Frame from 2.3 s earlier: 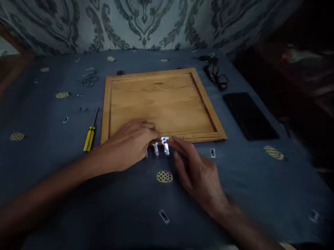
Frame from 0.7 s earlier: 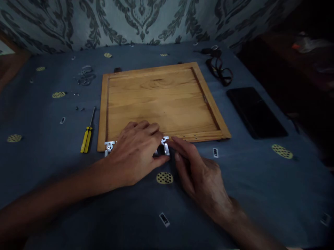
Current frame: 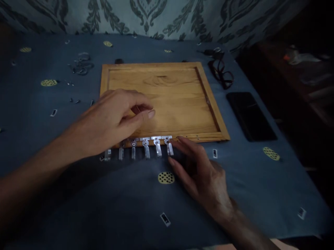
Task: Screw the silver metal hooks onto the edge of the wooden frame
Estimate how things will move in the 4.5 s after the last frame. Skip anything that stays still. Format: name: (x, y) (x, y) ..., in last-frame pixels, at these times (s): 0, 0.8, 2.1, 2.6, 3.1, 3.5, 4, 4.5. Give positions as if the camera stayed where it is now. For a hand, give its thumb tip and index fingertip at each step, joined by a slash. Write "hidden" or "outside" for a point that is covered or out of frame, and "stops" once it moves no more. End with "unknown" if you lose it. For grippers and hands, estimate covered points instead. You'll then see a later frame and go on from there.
small metal screw: (72, 101) hidden hidden (149, 128) (171, 136) (170, 137) hidden hidden
left hand: (152, 113)/(153, 112) (132, 88)/(135, 93) (73, 108)/(68, 104) (147, 120)/(145, 122) (167, 133)/(165, 138) (166, 135)/(166, 139) (164, 136)/(165, 141) (168, 136)/(162, 144)

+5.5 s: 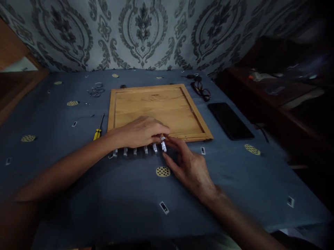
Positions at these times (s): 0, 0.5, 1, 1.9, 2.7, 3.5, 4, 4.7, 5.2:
yellow-handled screwdriver: (99, 131) (99, 131) (99, 131) (99, 131) (99, 131) (99, 131) (83, 106) (172, 108) (175, 116)
left hand: (161, 140)/(159, 142) (160, 137)/(157, 141) (162, 136)/(154, 142) (163, 139)/(158, 142) (163, 138)/(159, 143) (84, 135)/(103, 137) (87, 120)/(86, 113) (170, 114)/(195, 85) (173, 122)/(196, 98)

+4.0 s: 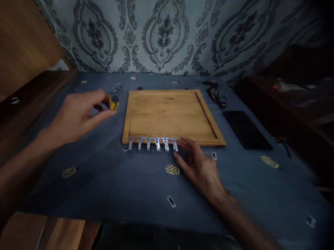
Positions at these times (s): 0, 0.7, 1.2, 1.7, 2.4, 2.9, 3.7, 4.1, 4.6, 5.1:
yellow-handled screwdriver: (113, 103) (191, 110) (193, 118) stops
left hand: (116, 114)/(114, 108) (188, 116)/(215, 92) (190, 123)/(214, 104) (189, 123)/(216, 108) (191, 125)/(221, 113) (194, 126)/(210, 111) (205, 116)/(212, 109) (204, 113)/(212, 110) (209, 118)/(203, 112) (201, 111)/(209, 109)

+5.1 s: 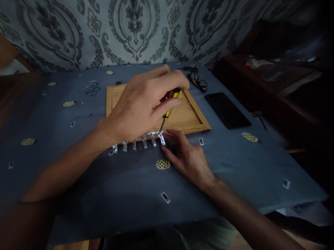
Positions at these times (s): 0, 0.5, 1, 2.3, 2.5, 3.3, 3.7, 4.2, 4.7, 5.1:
left hand: (178, 99)/(185, 95) (178, 100)/(185, 94) (183, 101)/(188, 97) (181, 102)/(186, 98) (184, 105)/(186, 98) (176, 103)/(188, 97) (180, 103)/(187, 99) (183, 104)/(190, 96) (185, 104)/(186, 98) (187, 107)/(186, 100)

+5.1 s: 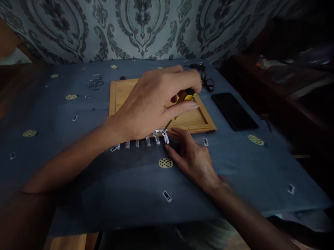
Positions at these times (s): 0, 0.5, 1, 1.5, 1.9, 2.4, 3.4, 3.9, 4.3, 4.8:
left hand: (199, 104)/(197, 97) (196, 103)/(196, 94) (194, 103)/(196, 96) (194, 103)/(191, 95) (189, 100)/(193, 94) (184, 99)/(190, 97) (179, 99)/(187, 97) (190, 105)/(191, 100) (180, 101)/(194, 101) (183, 102)/(191, 96)

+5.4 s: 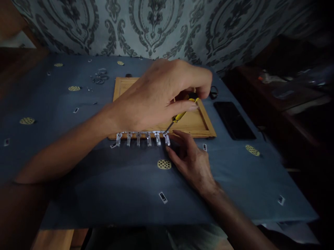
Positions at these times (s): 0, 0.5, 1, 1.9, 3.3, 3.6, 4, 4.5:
left hand: (192, 104)/(198, 104) (193, 101)/(202, 96) (193, 111)/(196, 107) (189, 109)/(191, 103) unknown

